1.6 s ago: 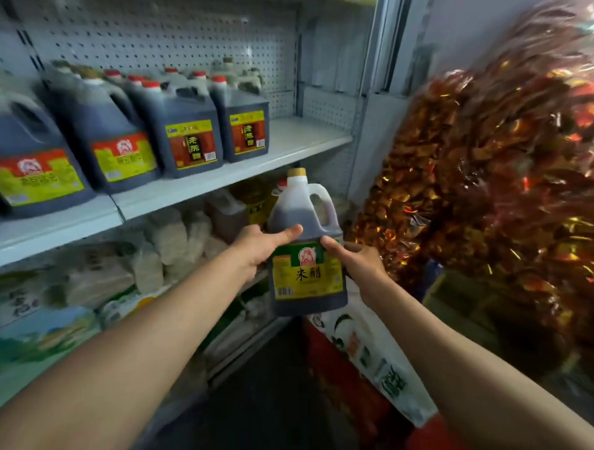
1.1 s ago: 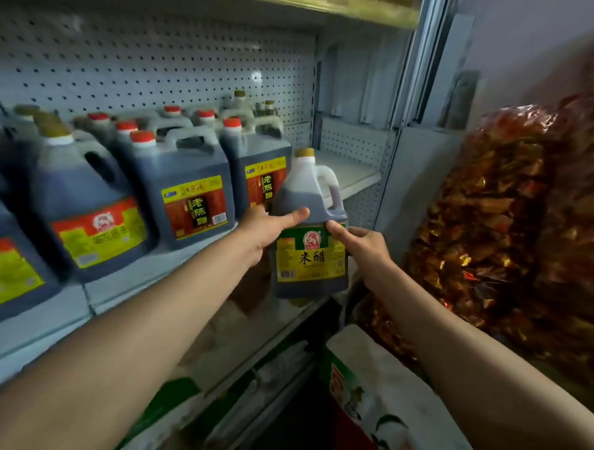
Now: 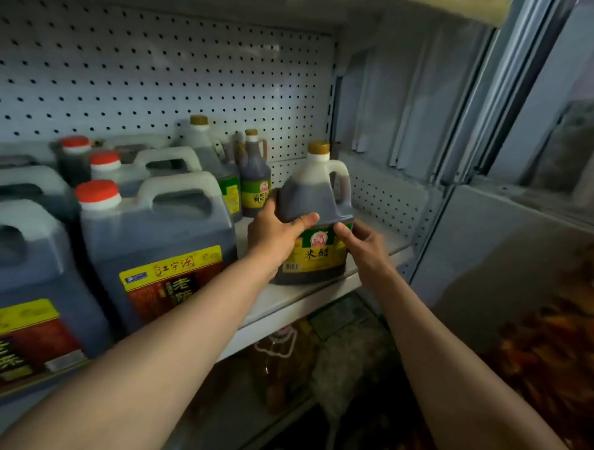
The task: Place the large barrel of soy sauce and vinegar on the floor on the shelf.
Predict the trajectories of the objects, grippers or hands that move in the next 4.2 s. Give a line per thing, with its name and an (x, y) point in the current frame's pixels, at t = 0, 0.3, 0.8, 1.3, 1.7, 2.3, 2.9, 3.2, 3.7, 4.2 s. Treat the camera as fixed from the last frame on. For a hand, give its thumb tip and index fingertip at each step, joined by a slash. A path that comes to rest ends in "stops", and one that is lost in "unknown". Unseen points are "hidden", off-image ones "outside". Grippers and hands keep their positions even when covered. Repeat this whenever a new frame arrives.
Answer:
large rice vinegar jug with green-yellow label: (314, 221) (296, 206) (291, 199) (254, 190) (250, 188) (243, 187) (243, 187) (236, 182) (218, 154) (218, 154)
left hand: (320, 211)/(282, 189) (293, 199)/(261, 179) (289, 195)/(254, 196) (248, 188)/(212, 194) (246, 210)/(215, 206) (243, 214)/(219, 212) (246, 213)/(228, 220) (262, 208)/(238, 209) (314, 305)/(299, 263) outside
right hand: (335, 230)/(332, 224) (313, 215)/(314, 210) (309, 209)/(310, 211) (269, 204)/(277, 203) (264, 201)/(272, 203) (256, 198)/(263, 202) (261, 199)/(274, 204) (286, 202)/(311, 191) (357, 313)/(389, 263) outside

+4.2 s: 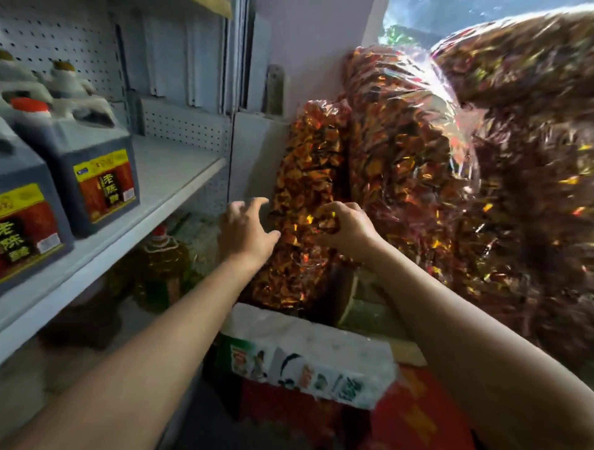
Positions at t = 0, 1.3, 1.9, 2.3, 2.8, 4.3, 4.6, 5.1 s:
small spouted vinegar bottle: hidden outside outside outside outside outside outside (355, 385)
left hand: (277, 232)/(265, 201) outside outside outside outside outside outside (399, 393)/(348, 381)
right hand: (312, 242)/(321, 210) outside outside outside outside outside outside (400, 402)/(378, 380)

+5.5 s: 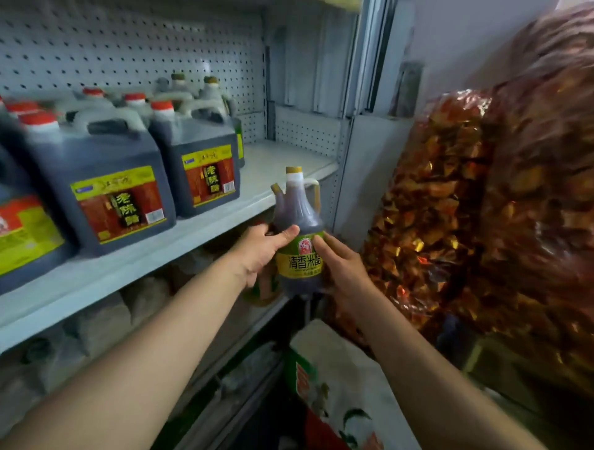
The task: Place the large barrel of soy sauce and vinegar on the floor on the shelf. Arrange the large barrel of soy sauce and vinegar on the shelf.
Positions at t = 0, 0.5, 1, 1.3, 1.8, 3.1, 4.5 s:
small spouted vinegar bottle: (299, 238) (290, 129) (278, 125) (269, 120) (246, 112) (236, 94) hidden
left hand: (301, 225)/(290, 226) (294, 128)/(278, 128) (281, 127)/(262, 125) (270, 121)/(253, 122) (249, 118)/(236, 118) (295, 126)/(278, 106) unknown
right hand: (313, 240)/(314, 233) (300, 141)/(298, 133) (288, 133)/(287, 132) (277, 129)/(275, 130) (254, 123)/(254, 126) (310, 129)/(320, 114) unknown

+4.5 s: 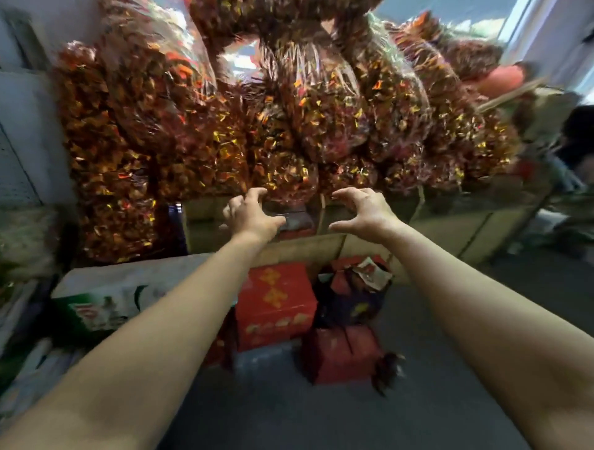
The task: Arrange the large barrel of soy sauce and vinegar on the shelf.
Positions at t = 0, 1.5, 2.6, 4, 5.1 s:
small spouted vinegar bottle: (385, 379) (385, 379) (392, 389) (390, 390) (378, 392)
left hand: (284, 216)/(263, 190) (463, 289)/(438, 278) (401, 391)/(388, 375) (404, 395)/(391, 378) (393, 401)/(382, 380)
right hand: (329, 228)/(336, 197) (483, 293)/(479, 283) (411, 375)/(411, 368) (397, 373)/(397, 368) (398, 383)/(396, 370)

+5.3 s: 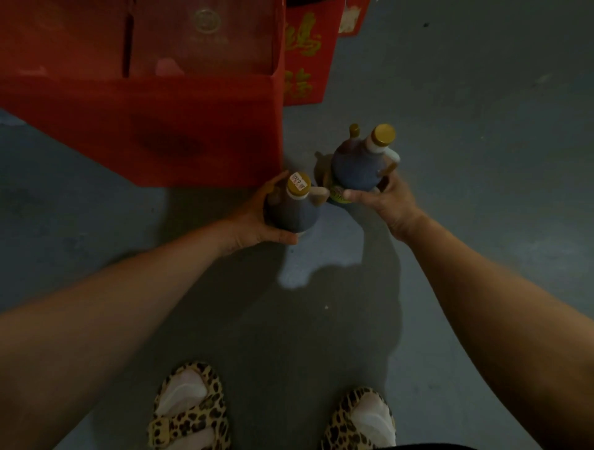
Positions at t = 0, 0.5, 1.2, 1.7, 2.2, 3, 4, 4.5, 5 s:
small spouted vinegar bottle: (293, 204) (300, 197) (330, 201) (335, 207) hidden hidden hidden hidden hidden
small spouted vinegar bottle: (359, 165) (386, 168) (409, 180) (415, 207) outside hidden hidden hidden hidden
left hand: (298, 240)/(291, 184) (306, 226)/(292, 174) (345, 196)/(339, 185) (349, 198)/(344, 209) unknown
right hand: (342, 192)/(359, 162) (375, 172)/(381, 169) (417, 174)/(388, 174) (422, 199)/(389, 207) unknown

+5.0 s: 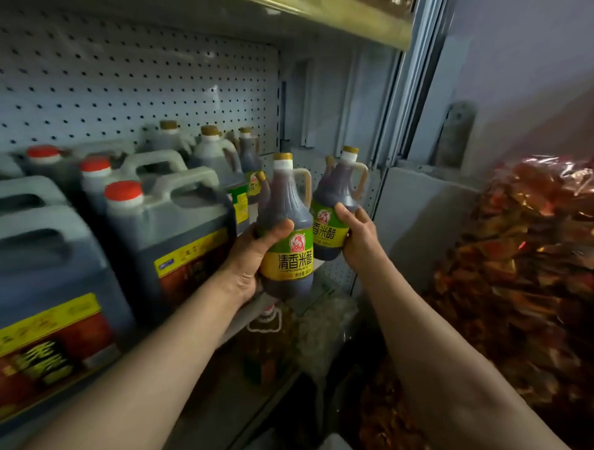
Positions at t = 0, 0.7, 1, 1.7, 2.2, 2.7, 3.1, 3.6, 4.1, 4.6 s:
small spouted vinegar bottle: (286, 234) (319, 181) (316, 177) (313, 175) (308, 174) (286, 165) (283, 162) (289, 160) stops
small spouted vinegar bottle: (334, 209) (336, 184) (336, 181) (337, 178) (337, 178) (337, 178) (337, 178) (337, 178) (335, 181) (303, 181)
left hand: (299, 230)/(292, 215) (312, 190)/(296, 190) (310, 187)/(293, 187) (315, 187)/(292, 181) (301, 200)/(283, 188) (277, 189)/(258, 181) (274, 190)/(255, 180) (280, 187)/(271, 183) (327, 180)/(320, 179) (299, 193)/(284, 189)
right hand: (333, 210)/(335, 206) (336, 186)/(337, 182) (335, 184)/(337, 180) (328, 190)/(310, 193) (321, 189)/(303, 191) (300, 177)/(284, 180) (298, 174)/(283, 175) (321, 180)/(303, 182) (356, 190)/(349, 185) (327, 184)/(311, 185)

